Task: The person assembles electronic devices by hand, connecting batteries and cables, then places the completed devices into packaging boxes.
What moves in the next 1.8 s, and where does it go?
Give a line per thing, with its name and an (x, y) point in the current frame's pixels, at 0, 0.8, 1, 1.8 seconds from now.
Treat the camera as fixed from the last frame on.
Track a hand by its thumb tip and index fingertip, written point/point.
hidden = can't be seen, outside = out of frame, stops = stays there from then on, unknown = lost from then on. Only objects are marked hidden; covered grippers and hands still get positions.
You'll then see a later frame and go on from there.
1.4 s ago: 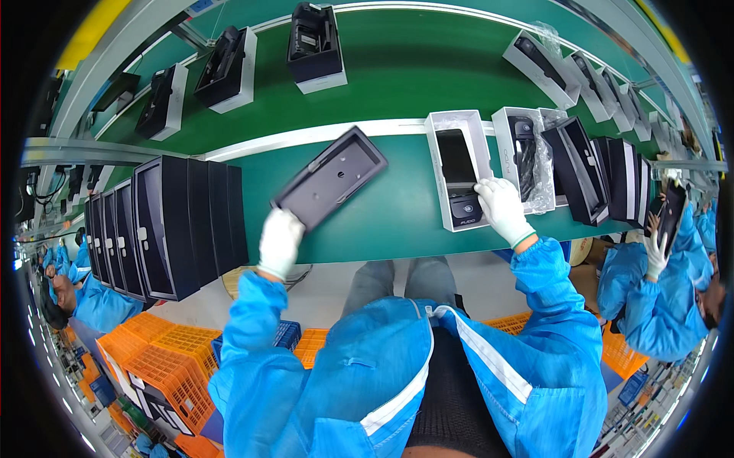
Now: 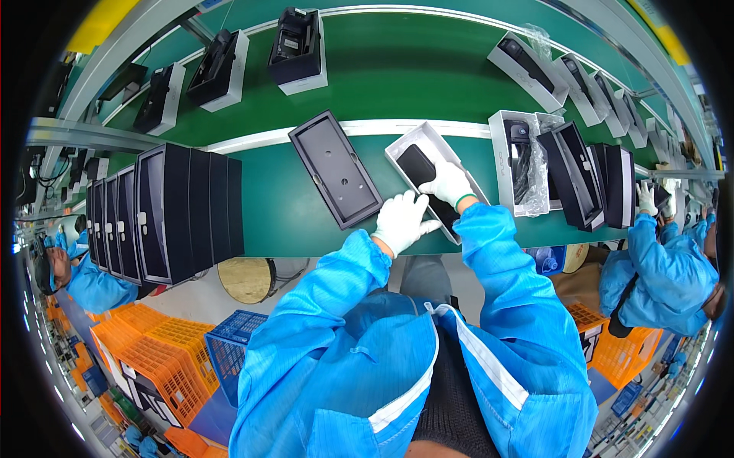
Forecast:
black handheld payment terminal: (431, 185) (400, 198) (386, 186) (377, 186)
black FUDO battery cover: hidden (400, 235) (393, 217) (409, 198)
left hand: (436, 224)/(423, 198) (360, 156)/(417, 150) (351, 143)/(393, 143) (360, 151)/(369, 144)
right hand: (427, 189)/(443, 161) (441, 232)/(426, 215) (406, 263)/(418, 216) (412, 219)/(417, 209)

